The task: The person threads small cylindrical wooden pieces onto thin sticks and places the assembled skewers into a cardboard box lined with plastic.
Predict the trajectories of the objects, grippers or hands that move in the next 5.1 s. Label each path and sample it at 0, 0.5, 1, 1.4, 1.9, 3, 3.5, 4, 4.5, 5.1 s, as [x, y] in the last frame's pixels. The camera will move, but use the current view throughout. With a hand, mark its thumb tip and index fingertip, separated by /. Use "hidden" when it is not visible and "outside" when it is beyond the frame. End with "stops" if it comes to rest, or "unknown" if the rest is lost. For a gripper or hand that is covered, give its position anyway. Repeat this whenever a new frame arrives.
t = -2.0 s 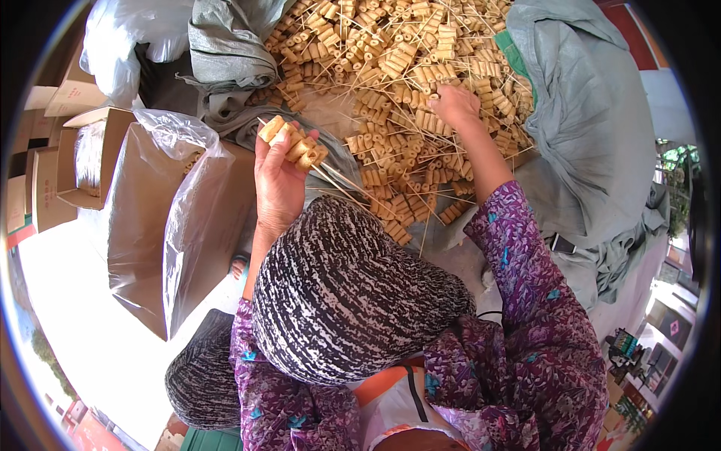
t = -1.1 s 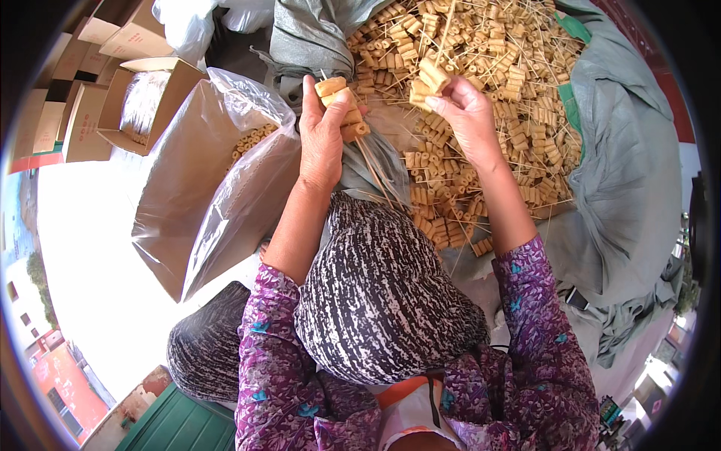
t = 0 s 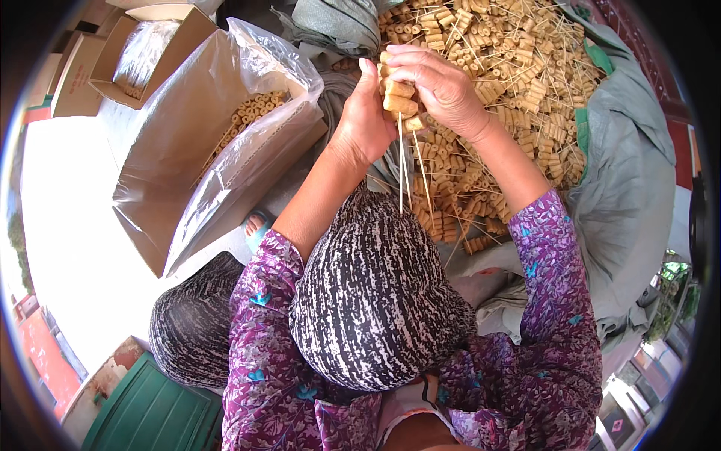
bundle of skewers with tan tubes: [399, 90] [405, 87] [398, 85] [382, 88] [380, 99] [392, 102] [382, 99] [382, 104] [389, 102] [389, 101]
left hand: [357, 60]/[410, 70] [409, 79]/[410, 62] [406, 83]/[373, 65] [390, 82]/[378, 67] [380, 85]/[383, 79] [379, 88]/[395, 79] [364, 88]/[384, 82] [364, 91]/[382, 84] [373, 94]/[392, 82] [377, 94]/[396, 83]
right hand: [406, 77]/[397, 72] [412, 79]/[404, 65] [420, 67]/[396, 58] [406, 85]/[387, 70] [476, 95]/[472, 73] [425, 101]/[404, 95] [398, 106]/[402, 83] [495, 164]/[486, 139] [473, 129]/[467, 117] [421, 100]/[412, 94]

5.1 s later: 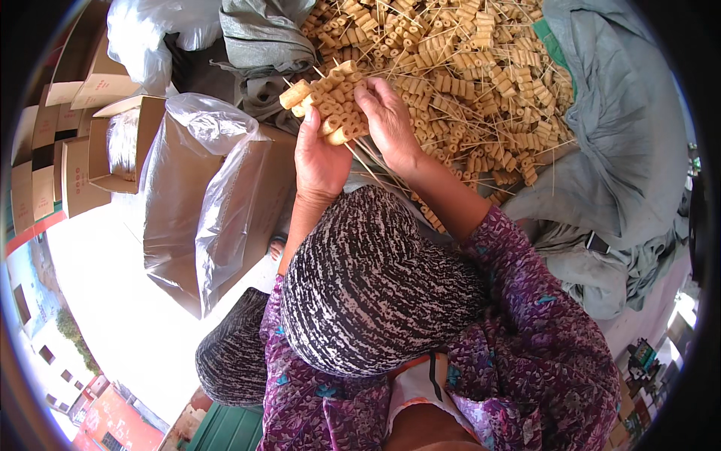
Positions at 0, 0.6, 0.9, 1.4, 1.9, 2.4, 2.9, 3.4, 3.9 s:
bundle of skewers with tan tubes: [329, 104] [317, 106] [313, 103] [316, 111] [316, 112] [318, 113] [326, 110] [365, 80] [148, 181]
left hand: [307, 107]/[328, 85] [308, 111]/[324, 89] [293, 113]/[317, 83] [249, 123]/[298, 84] [258, 115]/[295, 82] [262, 119]/[296, 81] [271, 110]/[303, 78] [269, 158]/[258, 110] [242, 273]/[222, 227]
right hand: [359, 88]/[354, 85] [334, 103]/[341, 73] [310, 132]/[332, 73] [317, 135]/[334, 78] [309, 147]/[328, 78] [313, 152]/[327, 78] [326, 138]/[334, 78] [381, 83]/[356, 65] [147, 199]/[141, 157]

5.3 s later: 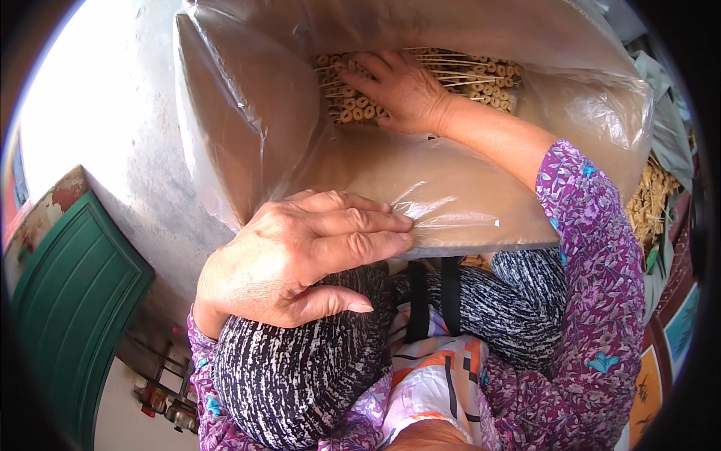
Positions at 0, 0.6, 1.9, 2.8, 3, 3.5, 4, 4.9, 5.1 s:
bundle of skewers with tan tubes: [358, 90] [350, 98] [347, 105] [345, 108] [344, 110] [344, 107] [347, 107] [352, 101] [352, 101]
left hand: [370, 309]/[408, 239] [365, 321]/[401, 235] [366, 309]/[395, 211] [359, 293]/[386, 199] [361, 297]/[392, 202] [360, 302]/[389, 207] [364, 300]/[393, 204] [363, 302]/[397, 202] [367, 304]/[401, 204]
right hand: [379, 113]/[344, 74] [361, 122]/[329, 85] [350, 107]/[319, 78] [375, 112]/[323, 80] [370, 121]/[323, 80] [375, 118]/[323, 77] [358, 98]/[322, 73] [367, 69]/[350, 68] [368, 66]/[355, 65]

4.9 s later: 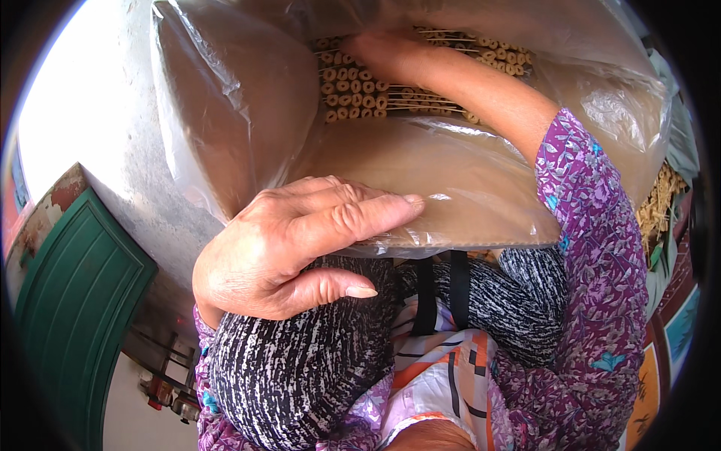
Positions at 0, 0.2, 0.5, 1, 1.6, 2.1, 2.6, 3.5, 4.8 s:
bundle of skewers with tan tubes: hidden hidden hidden hidden [515, 170] [563, 165] [531, 160] [535, 145] [528, 156]
large plastic-lined cardboard box: [408, 117] [409, 118] [409, 117] [414, 88] [379, 35] stops
left hand: [369, 309]/[406, 203] [373, 311]/[410, 205] [377, 298]/[406, 194] [402, 220]/[395, 135] [428, 130]/[472, 44] [561, 196]/[567, 153] [542, 159]/[539, 150] [545, 144]/[545, 140] [527, 122]/[536, 132]
right hand: [371, 55]/[354, 54] [372, 52]/[359, 51] [367, 53]/[360, 48] [568, 108]/[566, 99] [526, 179]/[527, 159] [556, 176]/[559, 173] [532, 185]/[529, 173] [523, 151]/[553, 146] [533, 183]/[520, 176]

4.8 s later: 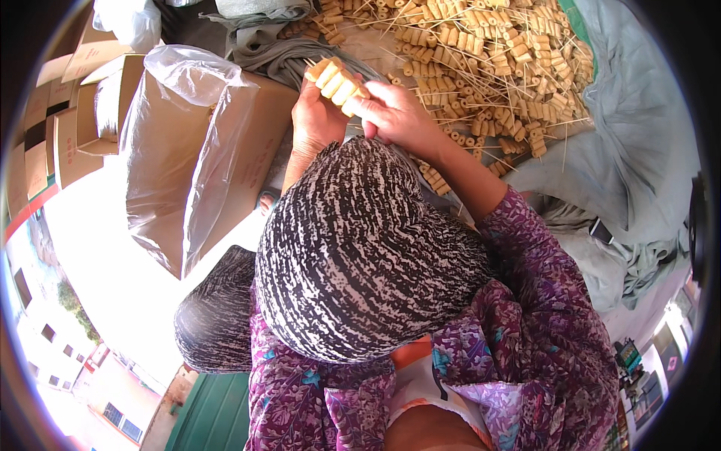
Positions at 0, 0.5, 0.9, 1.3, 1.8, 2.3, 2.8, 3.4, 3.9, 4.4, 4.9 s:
bundle of skewers with tan tubes: [338, 86] [328, 87] [330, 86] [330, 84] [320, 70] [326, 57] [323, 55] [312, 71] [318, 36] [340, 22] [332, 23]
left hand: [308, 70]/[333, 58] [322, 73]/[324, 63] [319, 72]/[324, 60] [321, 69]/[322, 56] [301, 58]/[316, 43] [276, 40]/[336, 25] [301, 43]/[327, 30] [301, 63]/[313, 53] [305, 34]/[278, 17] [337, 27]/outside [324, 33]/[275, 9]
right hand: [351, 101]/[350, 107] [352, 94]/[370, 99] [433, 89]/[428, 85] [450, 77]/[445, 71] [475, 94]/[464, 75] [341, 58]/[312, 57] [361, 32]/[343, 21] [391, 96]/[400, 91] [370, 32]/[362, 25] [338, 3]/[319, 7] [346, 3]/[324, 2]

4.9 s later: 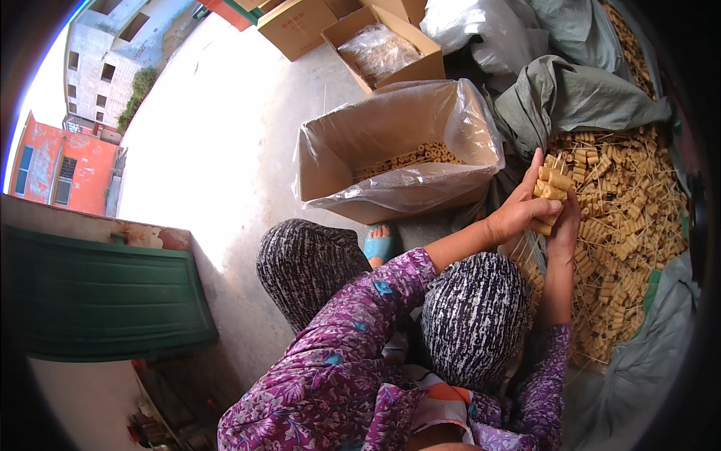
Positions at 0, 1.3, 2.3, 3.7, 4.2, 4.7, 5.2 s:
bundle of skewers with tan tubes: [551, 196] [534, 163] [395, 133] [363, 170] [357, 171] [360, 178] [360, 178]
large plastic-lined cardboard box: [397, 153] [397, 153] [394, 161] [382, 197] stops
left hand: [555, 206]/[538, 157] [529, 146]/[534, 123] [353, 173]/[354, 170] [356, 220]/[356, 200] [358, 227]/[359, 201] [356, 222]/[357, 207] [351, 212]/[354, 199]
right hand: [563, 192]/[553, 177] [537, 164]/[545, 127] [388, 133]/[389, 113] [368, 175]/[348, 165] [362, 177]/[340, 164] [371, 186]/[343, 167] [370, 190]/[343, 169]

